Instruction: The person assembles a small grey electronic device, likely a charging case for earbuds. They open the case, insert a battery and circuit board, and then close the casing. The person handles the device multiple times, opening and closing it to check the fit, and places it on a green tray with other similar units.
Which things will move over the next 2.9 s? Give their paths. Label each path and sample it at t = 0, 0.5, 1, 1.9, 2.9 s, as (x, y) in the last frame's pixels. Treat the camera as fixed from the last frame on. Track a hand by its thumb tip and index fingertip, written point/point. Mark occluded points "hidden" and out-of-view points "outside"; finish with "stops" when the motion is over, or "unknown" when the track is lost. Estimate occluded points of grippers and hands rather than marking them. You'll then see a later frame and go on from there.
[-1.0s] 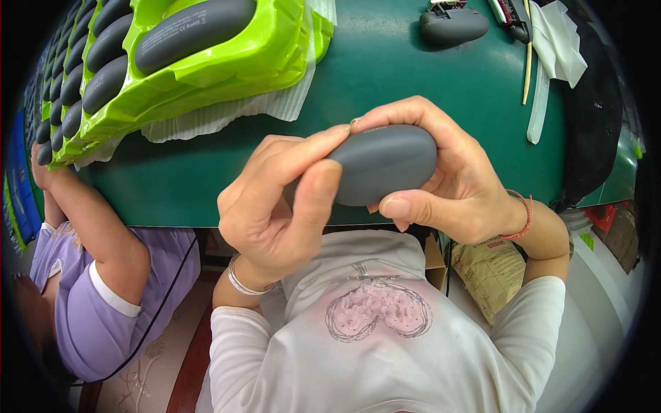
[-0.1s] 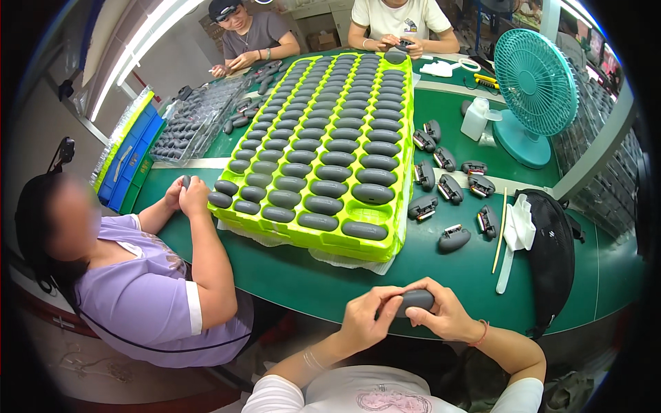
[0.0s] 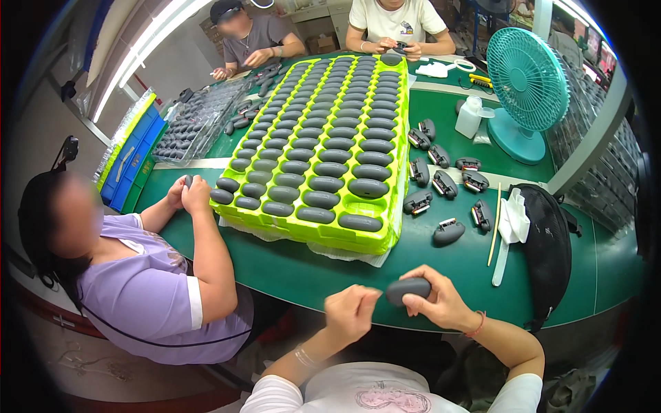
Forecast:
grey oval charging case: (408, 292) (412, 273) (403, 272) (417, 281) (396, 190)
left hand: (376, 297)/(375, 298) (387, 315)/(386, 308) (414, 332)/(412, 324) (411, 275)/(402, 277) (358, 224)/(363, 206)
right hand: (405, 299)/(403, 283) (408, 278)/(408, 265) (397, 278)/(393, 259) (416, 295)/(416, 275) (391, 197)/(393, 174)

